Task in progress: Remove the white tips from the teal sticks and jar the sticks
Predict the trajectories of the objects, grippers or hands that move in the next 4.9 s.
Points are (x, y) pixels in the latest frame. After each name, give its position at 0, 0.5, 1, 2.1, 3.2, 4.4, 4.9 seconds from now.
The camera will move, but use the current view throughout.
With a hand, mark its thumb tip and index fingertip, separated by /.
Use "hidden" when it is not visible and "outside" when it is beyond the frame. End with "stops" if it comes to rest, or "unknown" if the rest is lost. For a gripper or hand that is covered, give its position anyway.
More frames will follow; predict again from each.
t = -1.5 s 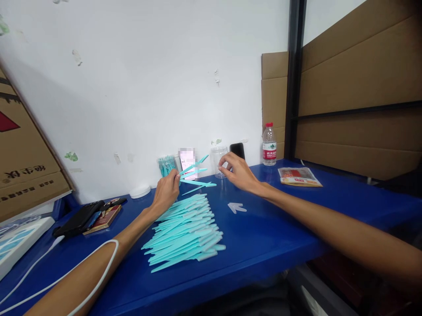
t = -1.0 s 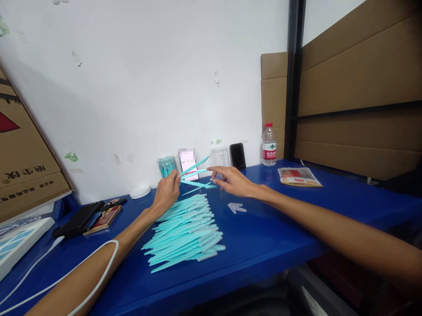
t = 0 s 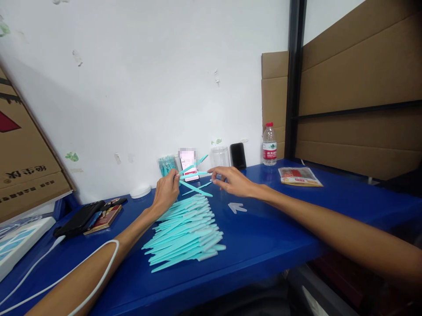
teal stick: (195, 189) (194, 188) (194, 188) (192, 187) (189, 180) (196, 182) (192, 188)
teal stick: (193, 165) (192, 164) (191, 163) (190, 164) (179, 156) (189, 159) (172, 152)
teal stick: (194, 174) (194, 174) (193, 174) (191, 173) (182, 165) (191, 168) (178, 165)
left hand: (179, 175)/(180, 181) (178, 175)/(179, 180) (177, 175)/(178, 180) (177, 174)/(178, 179) (171, 170)/(171, 177) (179, 173)/(179, 181) (168, 170)/(170, 178)
right hand: (217, 182)/(211, 181) (216, 182)/(210, 180) (216, 183)/(210, 180) (221, 169)/(220, 170) (215, 182)/(218, 181) (214, 187)/(215, 183) (211, 192)/(211, 188)

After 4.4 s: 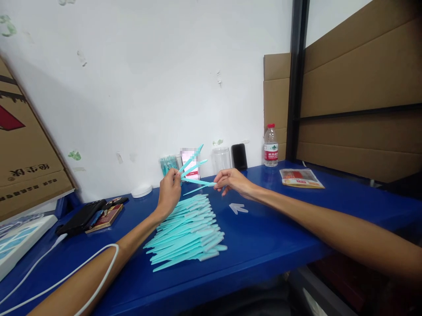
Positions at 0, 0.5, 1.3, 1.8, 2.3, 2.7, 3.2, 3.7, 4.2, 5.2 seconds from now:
teal stick: (191, 159) (174, 152) (188, 159) (196, 168) (196, 169) (198, 170) (199, 172) (204, 174) stops
teal stick: (193, 168) (179, 165) (191, 169) (196, 178) (196, 178) (197, 180) (199, 182) (201, 185) (203, 186) (205, 183)
translucent white tip: (233, 209) (233, 209) (233, 209) (232, 209) (230, 195) (228, 191) (225, 168) (225, 165) (223, 169) (218, 175)
left hand: (181, 173)/(180, 181) (169, 170)/(172, 178) (177, 173)/(177, 179) (182, 177)/(182, 183) (183, 177)/(181, 184) (183, 178)/(182, 184) (185, 179)/(183, 186) (187, 181)/(186, 187) (190, 183)/(187, 188) (190, 181)/(191, 183)
right hand: (215, 187)/(217, 183) (212, 192)/(213, 189) (208, 187)/(210, 191) (234, 214)/(236, 207) (235, 197)/(235, 198) (232, 192)/(225, 190) (225, 166)/(228, 167) (226, 163)/(228, 168) (225, 164)/(228, 169) (220, 171)/(225, 175)

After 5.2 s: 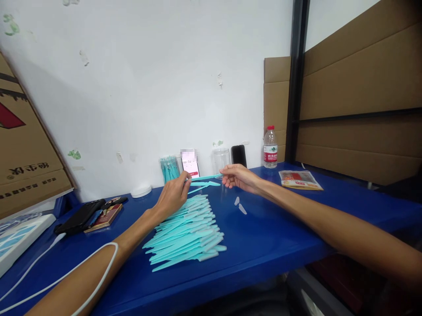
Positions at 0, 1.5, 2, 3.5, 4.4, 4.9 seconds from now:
teal stick: (204, 183) (181, 167) (181, 167) (201, 181) (203, 184) (202, 185)
translucent white tip: (237, 201) (237, 201) (237, 201) (220, 177) (215, 181) (213, 184)
left hand: (190, 181)/(191, 183) (176, 172)/(176, 174) (176, 173)/(177, 174) (192, 183)/(191, 187) (196, 187)/(196, 189) (195, 182)/(196, 186)
right hand: (220, 172)/(225, 176) (211, 187)/(208, 190) (237, 201)/(246, 200) (222, 175)/(224, 174) (218, 180)/(220, 180) (216, 184)/(218, 186)

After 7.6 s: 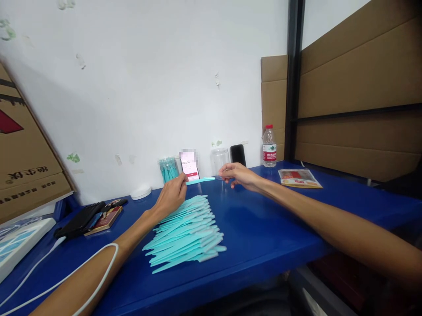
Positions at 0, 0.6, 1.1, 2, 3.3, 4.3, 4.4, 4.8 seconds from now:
teal stick: (199, 181) (200, 182) (202, 185) (204, 189) (199, 187) hidden hidden hidden
translucent white tip: (218, 177) (212, 180) (213, 183) (212, 188) (209, 187) hidden hidden hidden
left hand: (184, 183)/(188, 185) (185, 183)/(189, 185) (192, 187)/(194, 190) (194, 192)/(198, 191) (186, 189)/(188, 191) (177, 192)/(179, 195) stops
right hand: (219, 175)/(221, 176) (217, 182)/(217, 181) (215, 185)/(216, 185) (216, 189)/(216, 187) (213, 189)/(213, 189) (218, 186)/(218, 189) stops

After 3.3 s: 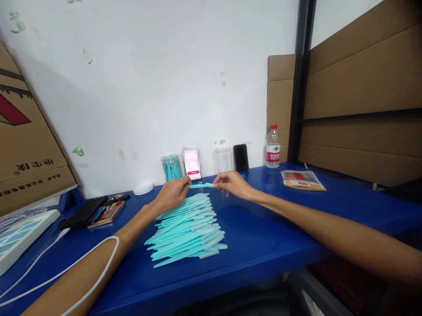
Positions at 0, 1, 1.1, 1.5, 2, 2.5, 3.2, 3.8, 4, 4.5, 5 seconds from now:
pile of teal sticks: (189, 228) (189, 228) (189, 228) (189, 228) (189, 228) (189, 228) (189, 225) (189, 205) (189, 204) (191, 199) (192, 198)
left hand: (189, 186)/(191, 188) (179, 189)/(181, 192) (180, 190)/(181, 192) (179, 190)/(180, 193) (181, 191)/(181, 194) (195, 213)/(199, 180) (184, 258)/(186, 208) (184, 222)/(186, 193) (181, 223)/(185, 194) (184, 209)/(186, 199) (186, 209)/(187, 198)
right hand: (215, 187)/(216, 187) (221, 184)/(220, 187) (220, 185)/(221, 188) (221, 185)/(220, 188) (220, 185)/(220, 189) (216, 184)/(214, 186) (204, 253)/(194, 204) (196, 216)/(191, 190) (196, 208)/(196, 185) (198, 214)/(196, 192) (204, 213)/(195, 190)

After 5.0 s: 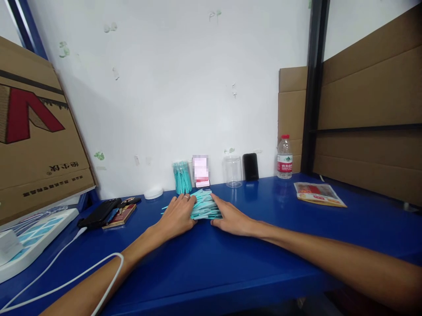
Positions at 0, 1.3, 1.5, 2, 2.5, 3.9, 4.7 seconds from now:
bunch of teal sticks: hidden hidden hidden hidden hidden (193, 162) (215, 171)
left hand: (195, 217)/(197, 206) (203, 221)/(196, 216) (202, 221)/(196, 217) (200, 218)/(197, 215) (200, 217)/(201, 210) (192, 140)/(194, 154) (226, 160)/(222, 175)
right hand: (213, 222)/(204, 197) (216, 205)/(211, 201) (221, 203)/(216, 199) (222, 197)/(219, 198) (221, 197)/(220, 199) (222, 176)/(212, 183) (220, 173)/(216, 181)

